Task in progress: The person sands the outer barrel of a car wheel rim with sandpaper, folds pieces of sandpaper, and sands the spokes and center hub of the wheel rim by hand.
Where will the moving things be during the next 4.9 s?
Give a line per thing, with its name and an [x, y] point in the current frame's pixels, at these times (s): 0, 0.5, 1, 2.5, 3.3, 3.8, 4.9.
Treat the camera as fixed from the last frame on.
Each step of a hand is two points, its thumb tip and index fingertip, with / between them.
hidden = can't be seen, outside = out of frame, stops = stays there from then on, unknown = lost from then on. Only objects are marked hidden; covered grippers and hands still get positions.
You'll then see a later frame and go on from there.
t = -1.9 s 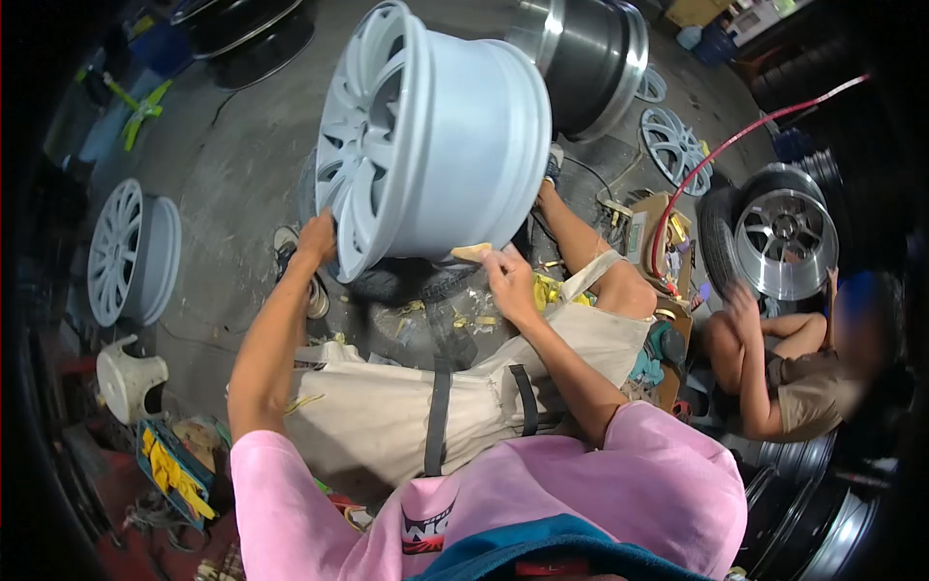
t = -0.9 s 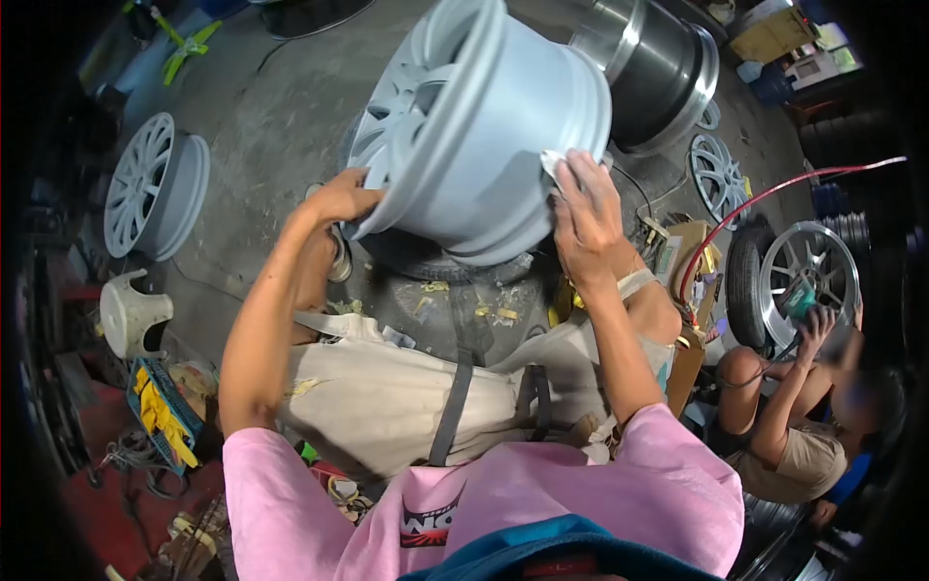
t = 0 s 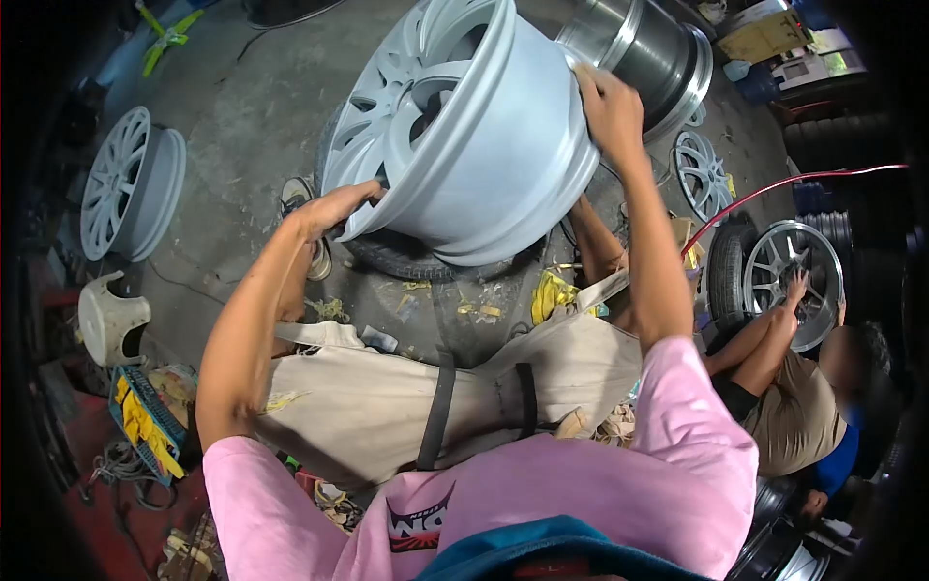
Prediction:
small folded tan sandpaper: [572, 62] [514, 68] [462, 98] [426, 251] [574, 49] hidden [581, 200]
left hand: [382, 188]/[387, 204] [374, 160]/[368, 184] [378, 183]/[343, 191] [414, 136]/[422, 146] [410, 132]/[404, 138] [355, 146]/[341, 158] [351, 188]/[339, 176]
right hand: [581, 73]/[579, 68] [525, 101]/[522, 82] [451, 141]/[450, 110] [432, 275]/[425, 246] [575, 48]/[576, 54] [597, 101]/[594, 89] [580, 196]/[559, 202]

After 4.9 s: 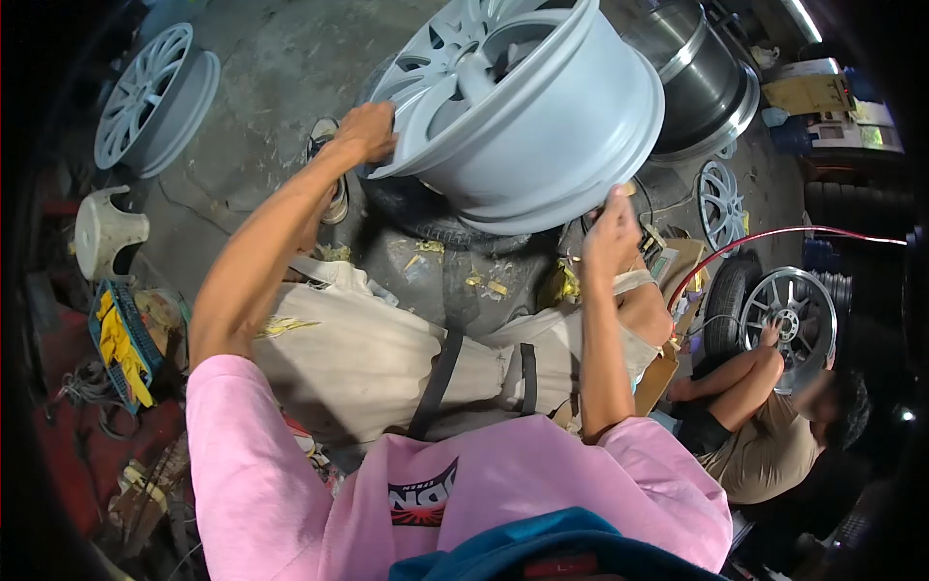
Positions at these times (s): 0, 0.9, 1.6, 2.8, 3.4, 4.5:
light gray wheel rim: [511, 105] [511, 149] [510, 143] [532, 107] stops
small folded tan sandpaper: [624, 190] [544, 242] [457, 295] stops
yellow utility knife: hidden hidden hidden [512, 259] [569, 174] [572, 154]
left hand: [394, 132]/[383, 118] [443, 105]/[398, 128] [434, 139]/[382, 145] [541, 250]/[521, 240] [569, 244]/[557, 221] [548, 240]/[543, 222]
right hand: [621, 188]/[598, 190] [547, 253]/[545, 246] [490, 291]/[494, 280] [546, 302]/[550, 299] [575, 193]/[572, 185] [558, 163]/[582, 138]

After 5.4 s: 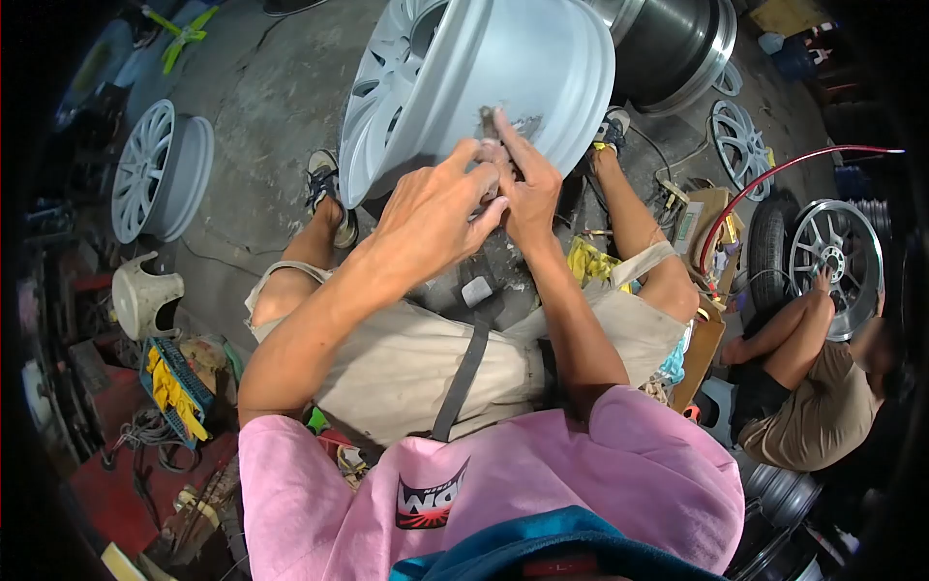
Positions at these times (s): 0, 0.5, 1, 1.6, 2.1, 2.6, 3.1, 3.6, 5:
light gray wheel rim: [479, 87] [484, 107] [492, 108] [490, 107] [490, 92] [479, 136] [484, 94] [489, 87] [500, 117]
small folded tan sandpaper: [476, 290] [476, 290] [476, 290] [476, 290] [476, 290] [476, 290] [467, 289] [522, 280] hidden
yellow utility knife: [489, 131] [463, 193] [445, 162] [472, 199] hidden hidden hidden hidden hidden
left hand: [496, 203]/[480, 189] [368, 72]/[374, 120] [393, 84]/[394, 140] [393, 86]/[392, 134] [418, 121]/[403, 147] [415, 122]/[359, 168] [398, 57]/[392, 62] [463, 61]/[425, 89] [430, 61]/[412, 70]
right hand: [498, 137]/[512, 103] [461, 203]/[466, 167] [463, 175]/[455, 152] [478, 187]/[452, 178] [476, 283]/[476, 277] [512, 271]/[514, 257] [483, 295]/[475, 285] [522, 286]/[520, 269] [566, 55]/[581, 49]

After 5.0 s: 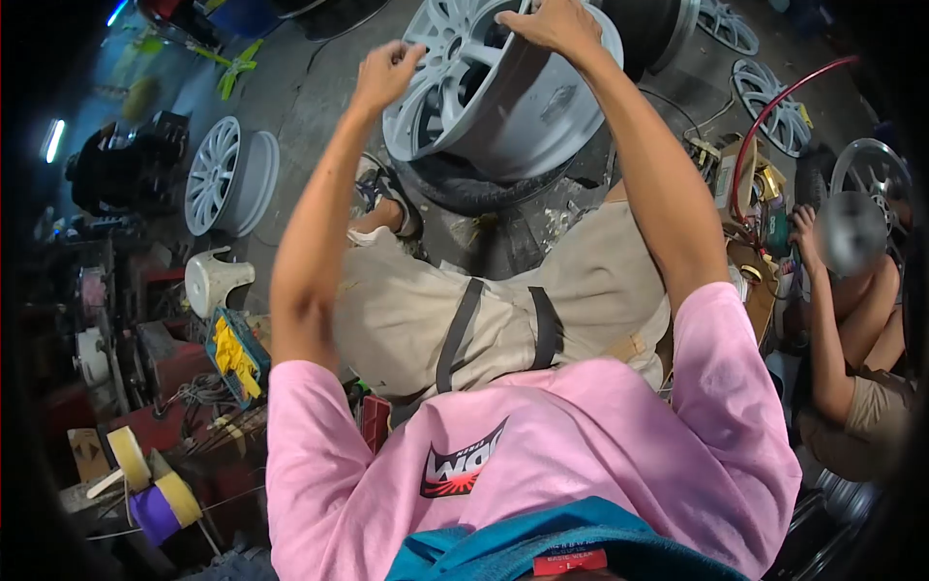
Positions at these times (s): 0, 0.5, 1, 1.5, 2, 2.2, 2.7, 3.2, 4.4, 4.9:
light gray wheel rim: [496, 80] [480, 79] [464, 79] [449, 79] [440, 86] [444, 94] [464, 76] [458, 77] [468, 59] [463, 72]
small folded tan sandpaper: hidden hidden hidden hidden hidden hidden hidden hidden [657, 33] [532, 201]

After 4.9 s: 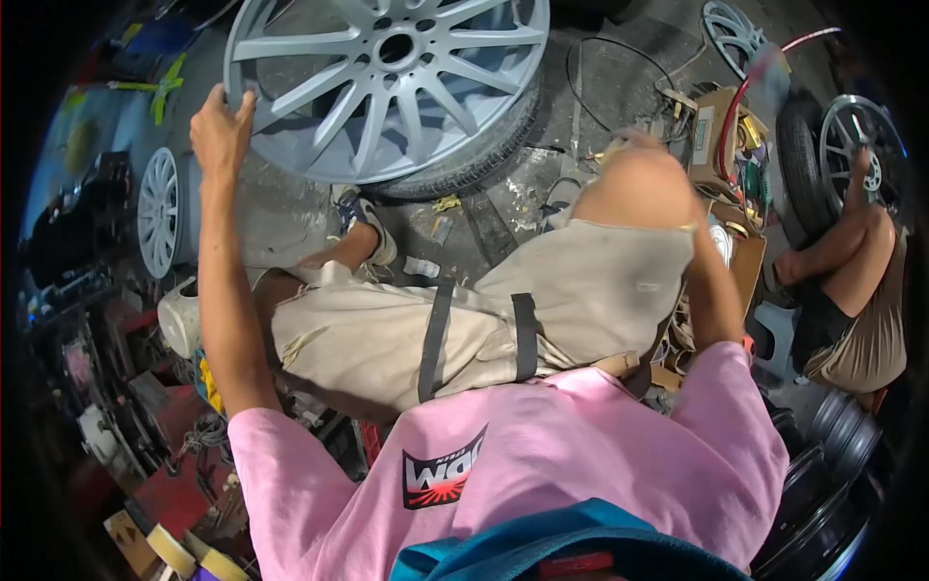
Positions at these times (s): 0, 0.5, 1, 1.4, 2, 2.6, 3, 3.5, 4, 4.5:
light gray wheel rim: [389, 61] [390, 54] [402, 47] [393, 47] stops
small folded tan sandpaper: [494, 205] [451, 266] stops
gray sandpaper sheet: hidden hidden hidden hidden hidden hidden [716, 235] [734, 132] [419, 131] [428, 143]
left hand: [252, 88]/[230, 100] [248, 91]/[231, 89] [233, 69]/[224, 67] [318, 117]/[298, 81] [354, 115]/[343, 83] [346, 124]/[335, 107] [356, 112]/[345, 103] [458, 116]/[445, 100] [401, 139]/[397, 158] [410, 110]/[392, 158]
right hand: [621, 146]/[616, 136] [530, 198]/[530, 190] [537, 210]/[535, 201] [585, 257]/[585, 256] [593, 273]/[595, 268] [696, 248]/[702, 239] [723, 246]/[719, 246] [754, 153]/[755, 136] [451, 120]/[449, 116] [465, 140]/[475, 134]

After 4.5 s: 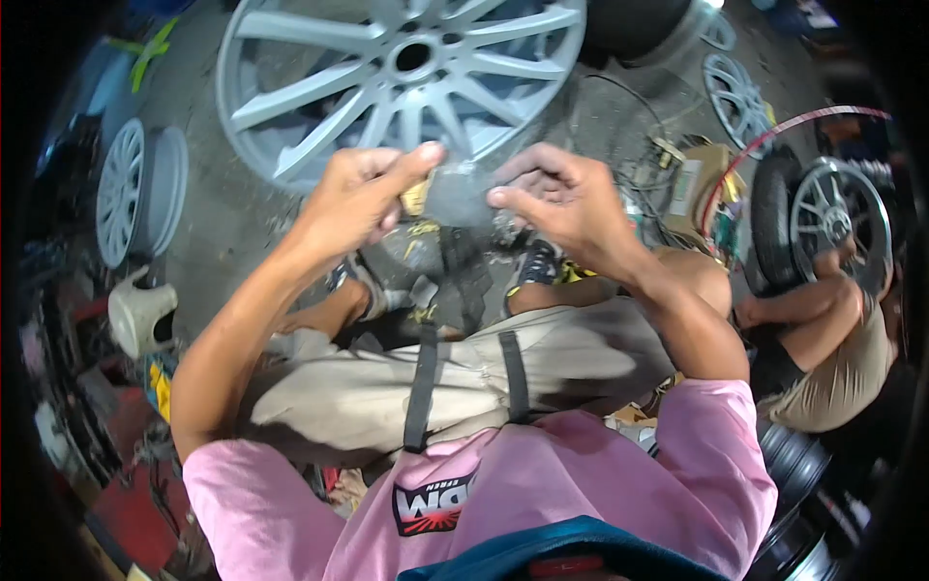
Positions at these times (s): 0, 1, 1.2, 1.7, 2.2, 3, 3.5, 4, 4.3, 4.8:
gray sandpaper sheet: [453, 195] [428, 310] [440, 321] [468, 313] [486, 276] [422, 148] hidden hidden hidden hidden
torn gray sandpaper piece: hidden hidden hidden hidden hidden [547, 237] [731, 191] [648, 86] [431, 241] hidden
left hand: [443, 155]/[410, 205] [462, 233]/[436, 239] [483, 266]/[449, 271] [498, 251]/[459, 257] [513, 199]/[483, 221] [417, 49]/[411, 73] [432, 204]/[408, 195] [401, 254]/[372, 256] [361, 224]/[352, 241] unknown
right hand: [493, 196]/[502, 189] [542, 273]/[518, 225] [504, 327]/[497, 300] [517, 284]/[522, 280] [537, 253]/[551, 243] [551, 210]/[571, 195] [737, 201]/[733, 213] [658, 95]/[654, 104] [452, 257]/[439, 232] [804, 360]/[858, 390]

